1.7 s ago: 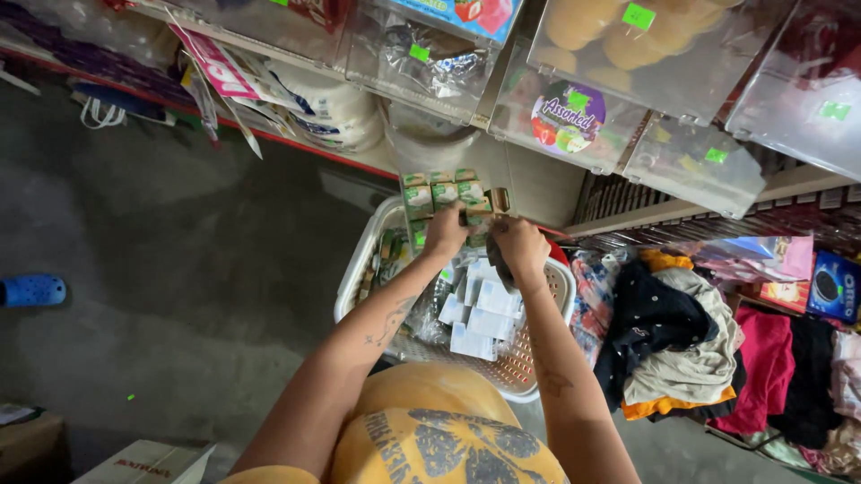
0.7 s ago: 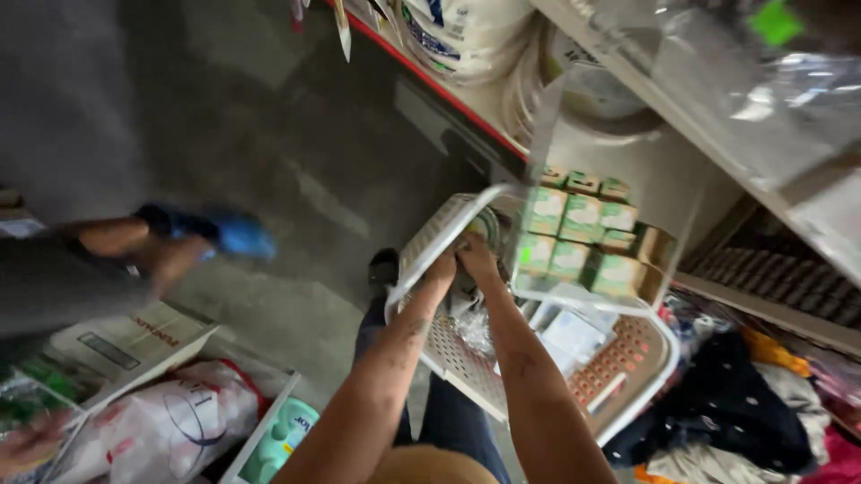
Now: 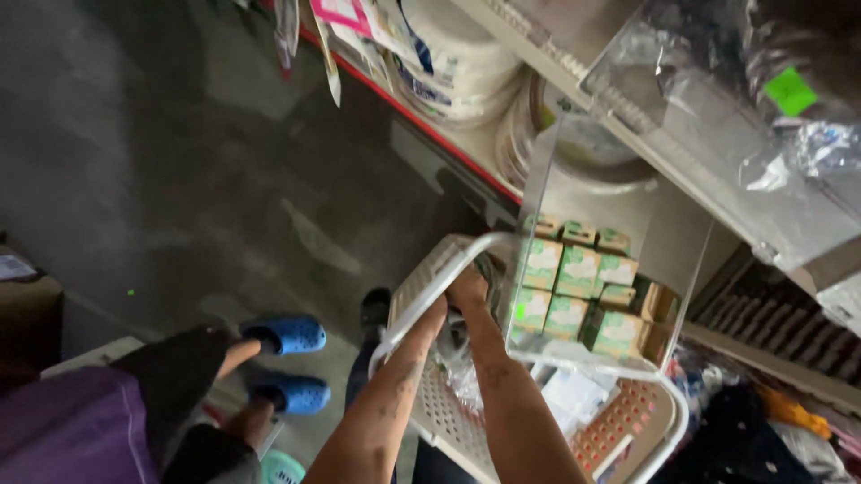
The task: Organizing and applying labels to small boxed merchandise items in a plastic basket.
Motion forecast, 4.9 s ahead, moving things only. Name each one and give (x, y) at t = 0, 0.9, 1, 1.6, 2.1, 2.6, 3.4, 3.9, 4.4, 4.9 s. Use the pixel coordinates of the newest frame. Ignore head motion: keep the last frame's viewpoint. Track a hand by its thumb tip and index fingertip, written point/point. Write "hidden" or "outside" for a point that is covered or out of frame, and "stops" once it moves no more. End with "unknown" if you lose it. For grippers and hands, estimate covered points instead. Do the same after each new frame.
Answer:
gray cleaning cloth: (453, 336) (543, 462) (593, 446) (777, 474) outside (772, 450) (652, 413) (788, 462) (725, 451) (789, 436)
small green and tan box: hidden (529, 419) (592, 371) (709, 372) (737, 388) (650, 341) (674, 354) (653, 344) (775, 349) (733, 315)
left hand: (448, 283)/(441, 278) outside/(565, 406) (590, 475)/(597, 361) (678, 412)/(761, 380) (761, 443)/(764, 363) (687, 322)/(724, 329) (657, 303)/(743, 345) (689, 325)/(691, 370) (786, 409)/(743, 320) (674, 362)/(729, 308)
right hand: (456, 273)/(457, 272) (547, 409)/(535, 400) (647, 390)/(648, 353) (788, 446)/(814, 455) outside (744, 455)/(758, 448) (629, 417)/(628, 413) (713, 462)/(740, 462) (775, 415)/(796, 399) (740, 440)/(744, 464)

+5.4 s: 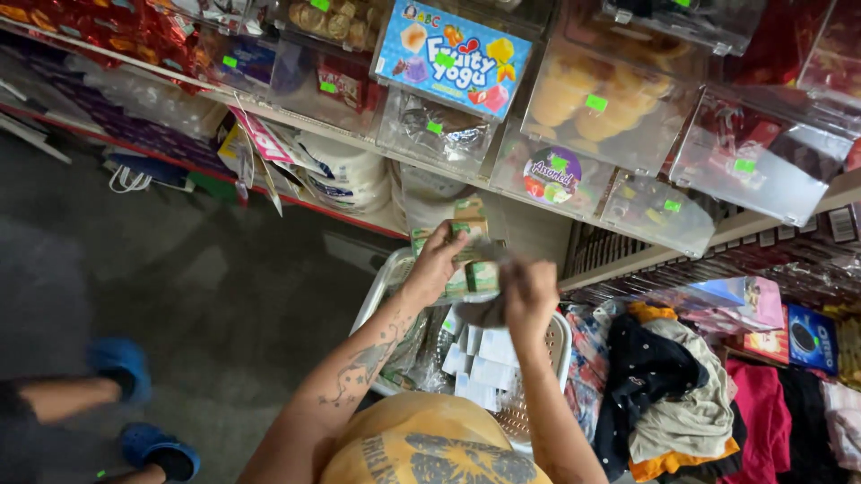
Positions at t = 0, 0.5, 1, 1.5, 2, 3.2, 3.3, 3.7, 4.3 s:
gray cleaning cloth: (490, 292) (492, 307) (493, 320) (485, 348) (431, 350) (497, 248) (531, 239) (518, 224) (489, 231)
small green and tan box: (470, 229) (468, 263) (457, 288) (463, 270) stops
small green and tan box: hidden hidden hidden hidden hidden (470, 221) (494, 215) (504, 211) (472, 191)
left hand: (468, 229)/(467, 217) (474, 273)/(461, 256) (453, 285)/(437, 255) (437, 283)/(431, 290) (404, 326)/(407, 333) (482, 241)/(486, 207) (496, 229)/(495, 194) (509, 225)/(520, 190) (456, 183)/(460, 184)
right hand: (501, 268)/(502, 263) (479, 275)/(486, 272) (487, 296)/(483, 287) (470, 335)/(466, 328) (409, 321)/(406, 314) (518, 230)/(520, 212) (552, 216)/(563, 204) (514, 217)/(517, 215) (482, 236)/(469, 226)

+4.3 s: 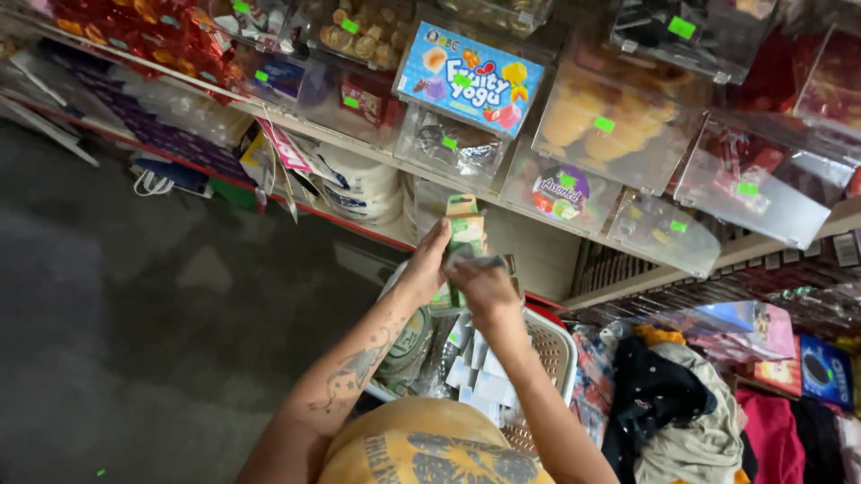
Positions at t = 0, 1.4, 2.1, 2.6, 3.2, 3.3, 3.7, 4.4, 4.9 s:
gray cleaning cloth: (476, 270) (472, 293) (458, 326) (475, 334) (435, 406) (432, 407) (409, 390) (479, 295) (505, 289)
small green and tan box: (465, 226) (448, 232) (436, 287) (427, 303) (440, 311) stops
small green and tan box: hidden hidden hidden hidden hidden hidden hidden (464, 296) (480, 267)
left hand: (448, 218)/(454, 218) (453, 249)/(446, 234) (430, 295)/(433, 269) (427, 293)/(427, 291) (418, 337)/(419, 359) (407, 368)/(393, 382) (400, 358)/(392, 364) (469, 314)/(468, 250) (484, 285)/(472, 215)
right hand: (469, 275)/(456, 264) (465, 268)/(468, 271) (448, 293)/(455, 293) (458, 304)/(462, 293) (404, 380)/(404, 379) (408, 378)/(405, 369) (393, 352)/(398, 354) (465, 306)/(466, 294) (508, 284)/(509, 271)

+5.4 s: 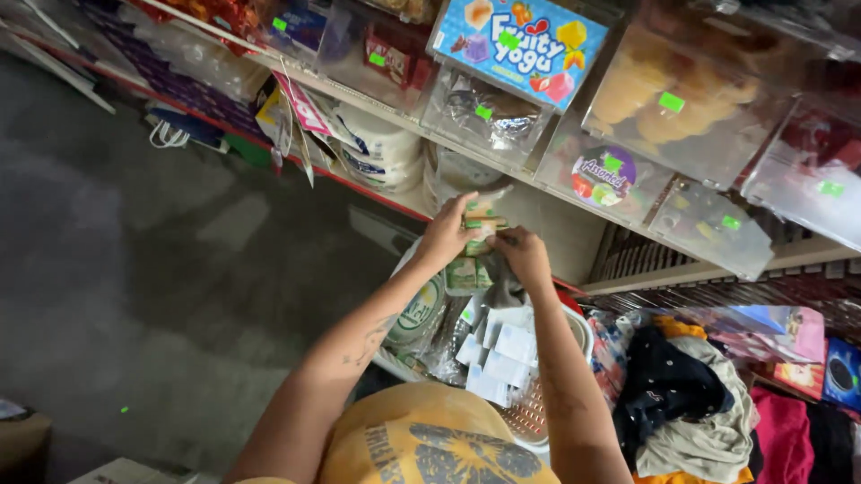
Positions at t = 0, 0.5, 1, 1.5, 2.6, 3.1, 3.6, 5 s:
gray cleaning cloth: (502, 277) (477, 287) (472, 366) (458, 394) (533, 235) (511, 244) (526, 291) (501, 280)
small green and tan box: (482, 225) (451, 245) stops
small green and tan box: hidden hidden hidden hidden (505, 235) (492, 201) (487, 207) (475, 239)
left hand: (484, 233)/(476, 191) (449, 238)/(454, 235) (439, 290)/(426, 309) (419, 369)/(417, 375) (508, 252)/(508, 225) (480, 193)/(489, 195) (486, 199)/(472, 186) (456, 238)/(455, 234)
right hand: (489, 242)/(497, 237) (471, 253)/(473, 255) (447, 350)/(446, 345) (425, 392)/(428, 395) (515, 238)/(517, 232) (491, 266)/(480, 246) (528, 271)/(533, 268) (493, 242)/(498, 245)

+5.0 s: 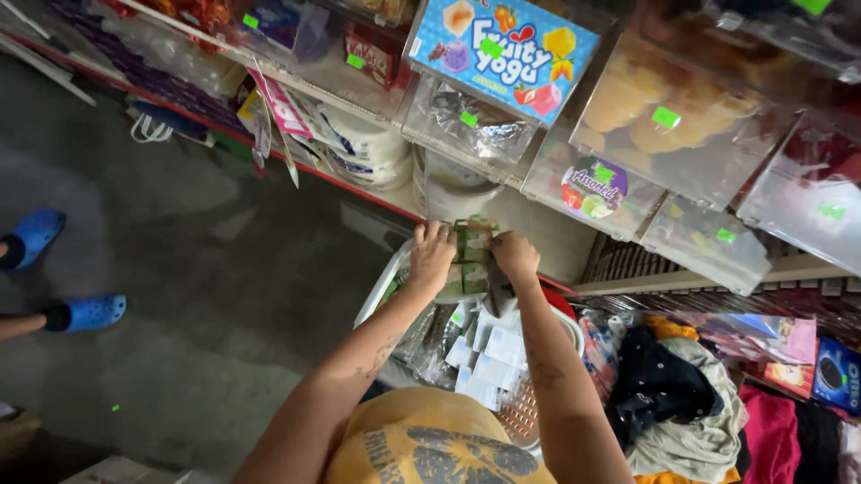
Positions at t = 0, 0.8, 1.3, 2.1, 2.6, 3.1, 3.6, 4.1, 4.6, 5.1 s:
gray cleaning cloth: (499, 284) (440, 352) (457, 351) (502, 346) (546, 255) (535, 244) (540, 247) (540, 340) (535, 292) (527, 314)
small green and tan box: hidden hidden hidden (467, 310) (515, 250) (510, 206) (514, 241) (517, 242) (524, 245) (500, 241)
left hand: (453, 242)/(452, 238) (416, 311)/(421, 327) (399, 325)/(401, 329) (468, 326)/(479, 316) (511, 266)/(512, 240) (521, 200)/(513, 199) (519, 256)/(531, 222) (527, 240)/(506, 223) (500, 259)/(499, 237) (466, 255)/(480, 238)
right hand: (491, 245)/(496, 247) (425, 325)/(429, 323) (399, 322)/(395, 312) (512, 325)/(511, 320) (530, 252)/(536, 262) (513, 271)/(502, 265) (524, 260)/(525, 268) (535, 273)/(553, 251) (541, 264)/(545, 256) (520, 247)/(517, 251)

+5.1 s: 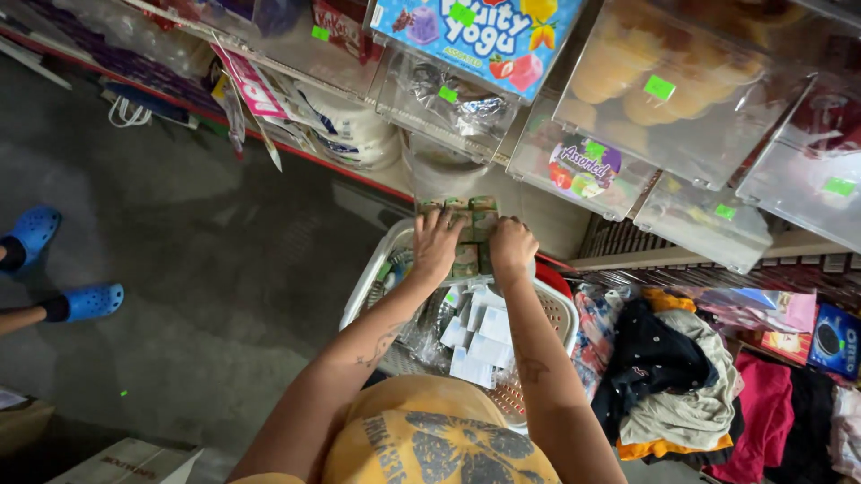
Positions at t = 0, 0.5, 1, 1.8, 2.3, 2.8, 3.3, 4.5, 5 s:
gray cleaning cloth: (512, 300) (499, 331) (405, 322) (407, 320) (409, 337) (399, 359) (436, 279) (496, 296) (537, 279)
small green and tan box: hidden hidden hidden hidden hidden (385, 313) (405, 267) (470, 235) (526, 249)
left hand: (449, 239)/(462, 222) (414, 265)/(413, 275) (384, 297)/(384, 305) (308, 274)/(302, 286) (375, 288)/(360, 299) (392, 318)/(385, 318) (409, 280)/(407, 254) (461, 243)/(476, 220) (515, 247)/(535, 221)
right hand: (505, 229)/(503, 233) (480, 305)/(487, 300) (388, 285)/(391, 277) (391, 284)/(394, 278) (377, 299)/(386, 295) (387, 340)/(392, 329) (430, 265)/(439, 264) (486, 269)/(499, 257) (530, 249)/(545, 252)

